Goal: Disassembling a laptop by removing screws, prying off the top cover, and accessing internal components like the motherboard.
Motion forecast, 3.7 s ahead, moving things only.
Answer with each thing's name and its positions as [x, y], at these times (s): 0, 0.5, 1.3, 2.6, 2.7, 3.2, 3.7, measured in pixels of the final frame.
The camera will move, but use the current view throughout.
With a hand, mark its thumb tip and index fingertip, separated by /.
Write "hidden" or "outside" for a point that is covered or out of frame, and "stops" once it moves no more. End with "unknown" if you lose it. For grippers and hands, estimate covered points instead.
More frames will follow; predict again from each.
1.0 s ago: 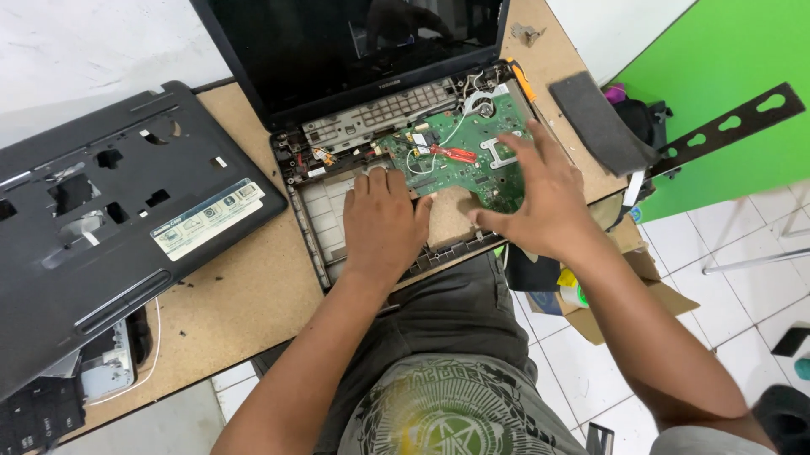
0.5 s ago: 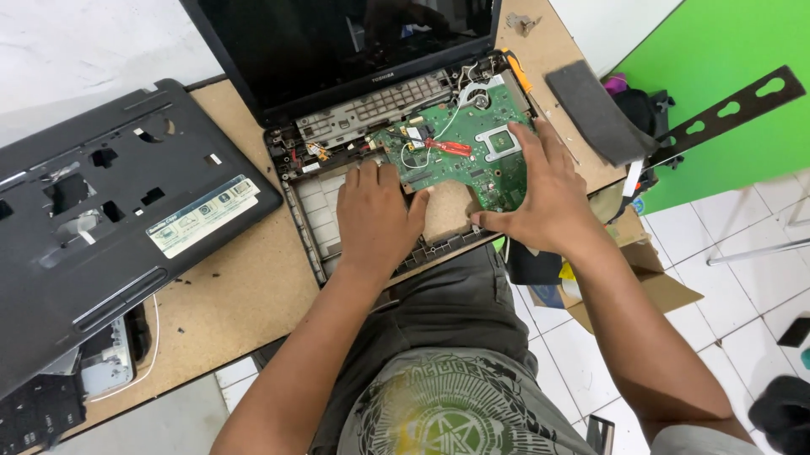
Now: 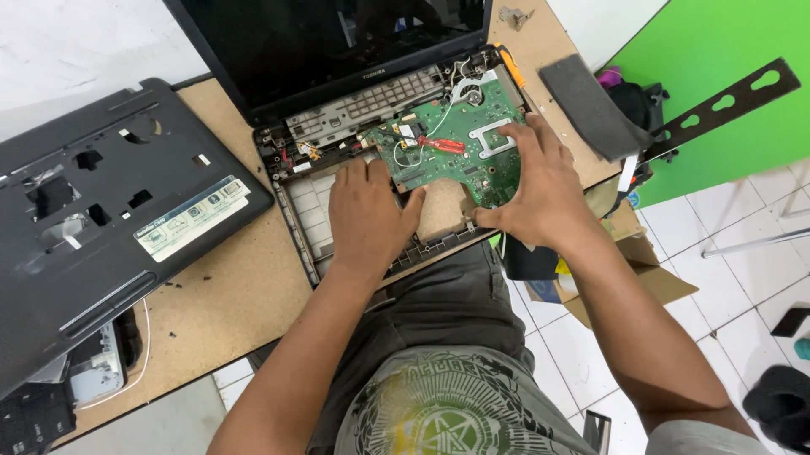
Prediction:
left hand: [422, 189]/[385, 181] [423, 191]/[387, 187] [426, 185]/[392, 191] [421, 187]/[390, 186] [410, 193]/[388, 190] [404, 223]/[399, 193] [414, 224]/[406, 191]
right hand: [476, 217]/[502, 128] [475, 216]/[528, 125] [471, 213]/[521, 133] [520, 99]/[520, 96] [523, 102]/[523, 99] [521, 97]/[522, 97] [522, 92]/[530, 108]

